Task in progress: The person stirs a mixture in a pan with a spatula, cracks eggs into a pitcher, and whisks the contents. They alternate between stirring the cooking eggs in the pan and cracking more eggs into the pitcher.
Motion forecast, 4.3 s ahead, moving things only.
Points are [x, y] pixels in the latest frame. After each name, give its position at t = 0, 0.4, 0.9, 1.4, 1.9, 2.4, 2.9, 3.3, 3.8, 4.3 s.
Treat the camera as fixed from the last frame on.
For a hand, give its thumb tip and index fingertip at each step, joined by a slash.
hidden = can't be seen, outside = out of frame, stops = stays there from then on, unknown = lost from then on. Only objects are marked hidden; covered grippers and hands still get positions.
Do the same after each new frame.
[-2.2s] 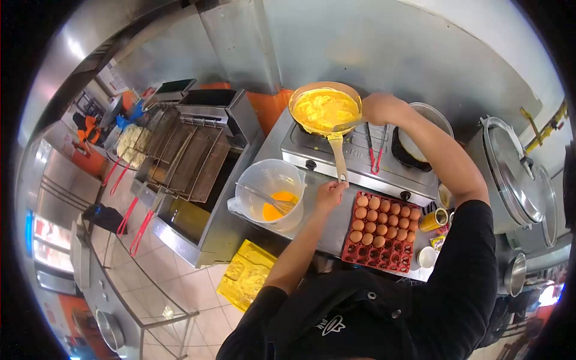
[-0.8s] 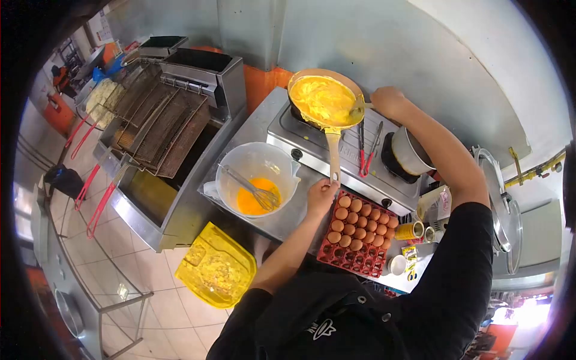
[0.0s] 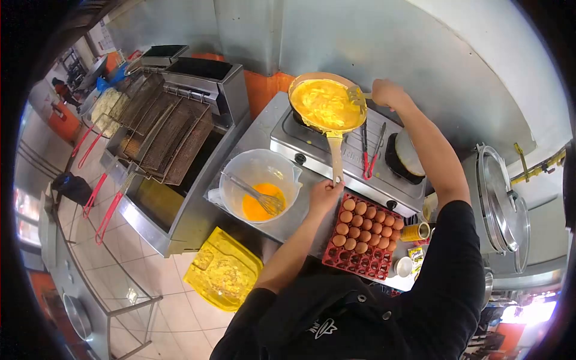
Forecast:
tan frying pan with scrambled eggs: [328, 104] [328, 103] [328, 104] [330, 105] [332, 104] [334, 105] [335, 105] [335, 106] [339, 107] [386, 273]
gray slotted spatula: [361, 94] [350, 89] [328, 89] [343, 107] [332, 117] [347, 96] [360, 126] [352, 109] [344, 95] hidden
left hand: [343, 180]/[335, 186] [341, 182]/[332, 186] [343, 183]/[335, 187] [343, 185]/[333, 188] [343, 184]/[333, 187] [342, 185]/[332, 187] [340, 184]/[330, 187] [338, 184]/[329, 187] [338, 185]/[325, 184] [448, 322]/[445, 326]
right hand: [375, 92]/[381, 96] [363, 89]/[364, 94] [347, 91]/[344, 87] [372, 109]/[374, 110] [353, 123]/[352, 121] [374, 103]/[373, 103] [384, 123]/[385, 121] [372, 111]/[371, 108] [363, 102]/[362, 102] [383, 111]/[382, 109]

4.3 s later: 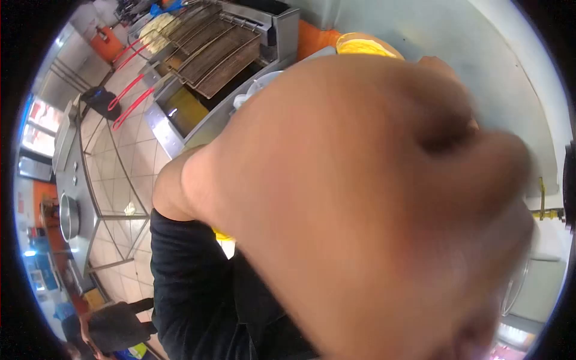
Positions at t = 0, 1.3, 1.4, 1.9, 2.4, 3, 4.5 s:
tan frying pan with scrambled eggs: [367, 48] [373, 59] [372, 57] stops
gray slotted spatula: hidden [395, 74] [392, 76] [383, 63] [369, 63] [382, 58] [396, 54]
left hand: [458, 201]/[455, 191] [363, 132]/[355, 141] stops
right hand: [417, 68]/[417, 69] [424, 75]/[425, 79] [417, 78]/[420, 82] [399, 73]/[402, 76] [397, 68]/[398, 71] [399, 70]/[401, 72] [409, 57]/[409, 61]

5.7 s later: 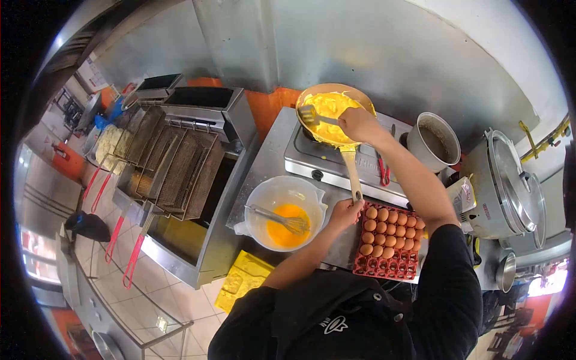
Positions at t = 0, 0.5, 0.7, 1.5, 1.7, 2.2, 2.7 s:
gray slotted spatula: [321, 118] [338, 104] [338, 134] [343, 128] [359, 142] [347, 119] [358, 141]
right hand: [342, 118]/[347, 123] [363, 105]/[366, 108] [369, 129]/[374, 132] [384, 126]/[379, 120] [385, 138]/[383, 134] [367, 126]/[367, 123] [386, 135]/[385, 130]

